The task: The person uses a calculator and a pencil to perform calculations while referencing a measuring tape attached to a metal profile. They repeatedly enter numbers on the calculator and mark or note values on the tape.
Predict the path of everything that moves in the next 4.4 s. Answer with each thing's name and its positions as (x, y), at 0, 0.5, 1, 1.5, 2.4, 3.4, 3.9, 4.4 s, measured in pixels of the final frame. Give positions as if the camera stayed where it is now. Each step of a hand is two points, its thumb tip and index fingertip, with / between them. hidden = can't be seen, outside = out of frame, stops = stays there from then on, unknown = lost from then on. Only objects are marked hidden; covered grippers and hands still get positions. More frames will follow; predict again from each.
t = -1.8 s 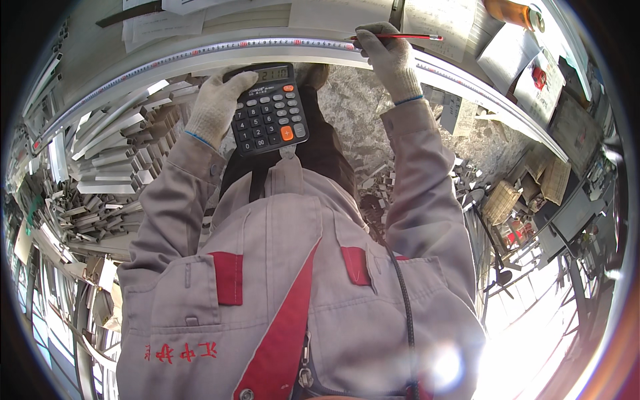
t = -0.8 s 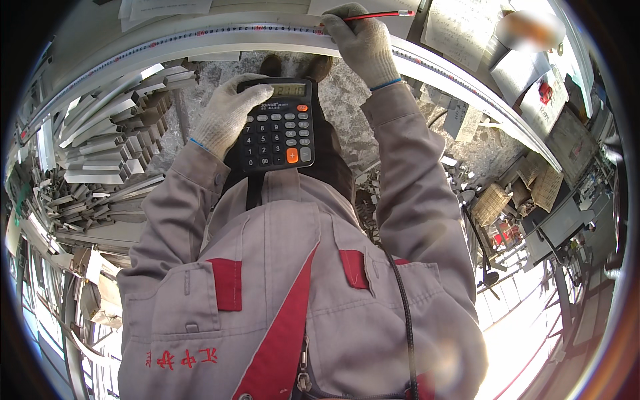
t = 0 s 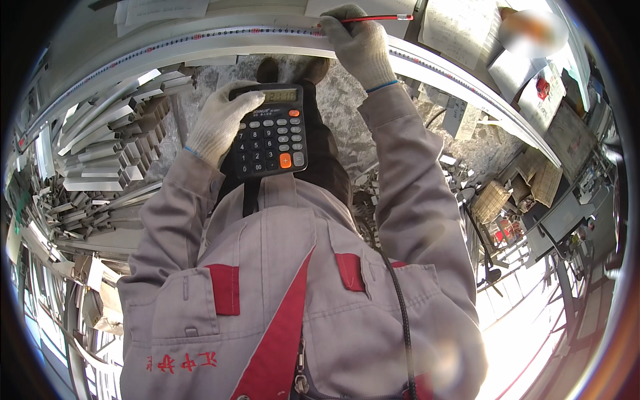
black desktop calculator: (269, 131) (265, 130) (264, 131) (263, 128) (277, 110) (278, 106) (278, 106) (284, 113)
red pencil with eraser: (365, 19) (375, 30) (369, 42) (373, 44) (331, 171) (302, 178) (331, 185) (365, 179)
left hand: (260, 95)/(260, 89) (256, 95)/(257, 89) (256, 97)/(257, 91) (253, 95)/(255, 89) (267, 70)/(269, 61) (281, 68)/(283, 60) (270, 65)/(271, 58) (274, 75)/(274, 68)
right hand: (326, 18)/(330, 20) (328, 23)/(329, 21) (327, 30)/(330, 27) (334, 30)/(337, 26) (312, 139)/(305, 144) (276, 164)/(270, 161) (307, 160)/(306, 163) (349, 150)/(344, 142)

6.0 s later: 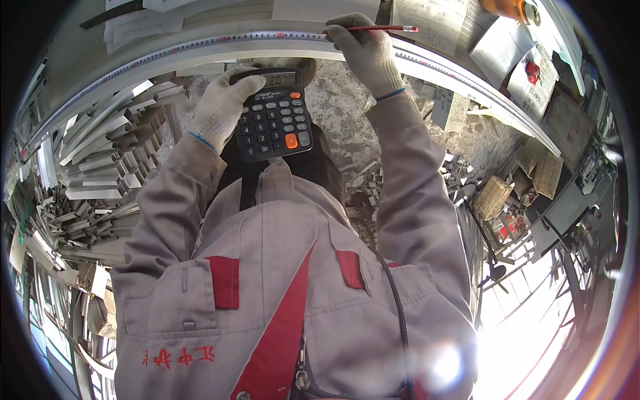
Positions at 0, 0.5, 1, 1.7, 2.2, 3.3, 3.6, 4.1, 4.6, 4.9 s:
black desktop calculator: (269, 113) (265, 118) (262, 119) (261, 121) (258, 121) (252, 120) (251, 116) (252, 115) stops
red pencil with eraser: (370, 28) (349, 17) (349, 19) (349, 22) (353, 31) (362, 59) (349, 115) (334, 156) stops
left hand: (261, 78)/(263, 74) (255, 86)/(256, 80) (253, 87)/(253, 82) (249, 89)/(251, 83) (245, 88)/(246, 83) (239, 85)/(243, 80) (237, 82)/(242, 77) (240, 80)/(241, 76) stops
right hand: (331, 30)/(331, 27) (312, 24)/(315, 24) (312, 24)/(315, 24) (311, 25)/(313, 23) (312, 28)/(316, 26) (321, 46)/(322, 40) (321, 89)/(317, 77) (312, 130)/(310, 119) stops

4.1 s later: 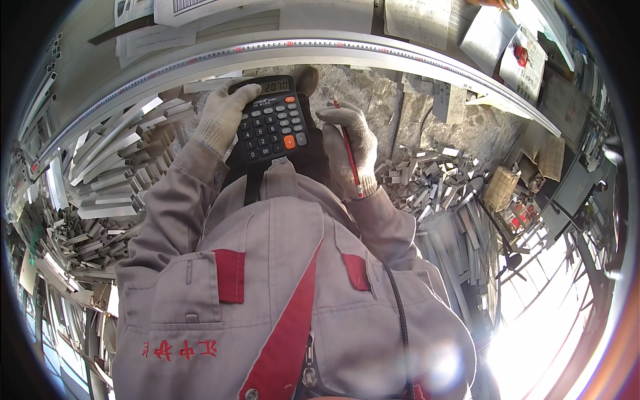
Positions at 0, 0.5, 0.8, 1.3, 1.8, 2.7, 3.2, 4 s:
black desktop calculator: (269, 118) (270, 117) (272, 116) (279, 111) (281, 109) (272, 105) (271, 112) (269, 119)
red pencil with eraser: (349, 148) (355, 150) (352, 146) (324, 153) (319, 148) (337, 160) (344, 163) (426, 106)
left hand: (256, 86)/(255, 83) (258, 86)/(257, 84) (260, 83)/(259, 81) (270, 78)/(271, 73) (278, 74)/(279, 70) (262, 70)/(258, 68) (260, 77)/(263, 73) (267, 92)/(264, 85)
right hand: (327, 127)/(324, 116) (333, 129)/(327, 119) (330, 125)/(328, 118) (310, 136)/(304, 131) (301, 138)/(296, 130) (318, 137)/(313, 135) (327, 142)/(320, 133) (401, 85)/(393, 73)

